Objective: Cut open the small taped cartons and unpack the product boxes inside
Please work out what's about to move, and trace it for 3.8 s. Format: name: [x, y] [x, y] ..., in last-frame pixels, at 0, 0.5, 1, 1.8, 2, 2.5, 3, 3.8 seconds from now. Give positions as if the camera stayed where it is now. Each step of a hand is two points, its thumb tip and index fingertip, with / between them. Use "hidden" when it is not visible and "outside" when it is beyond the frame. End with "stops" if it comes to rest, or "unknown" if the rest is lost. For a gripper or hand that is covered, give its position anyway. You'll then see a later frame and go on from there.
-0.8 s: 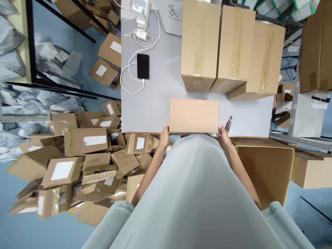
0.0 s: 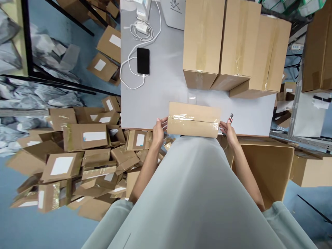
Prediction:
small taped cardboard carton: [193, 120] [195, 113] [192, 110] [201, 111] [207, 110] [188, 109] [197, 108] [199, 110]
left hand: [157, 117]/[169, 118] [158, 119]/[171, 120] [158, 111]/[168, 111] [173, 108]/[178, 112] [184, 106]/[188, 109] [177, 110]/[175, 106] [179, 109]/[179, 106] [178, 112]/[176, 110]
right hand: [228, 119]/[218, 122] [226, 121]/[216, 124] [218, 113]/[214, 112] [220, 120]/[225, 114] [224, 121]/[228, 111] [204, 119]/[206, 107] [215, 117]/[210, 108] [223, 118]/[224, 109]

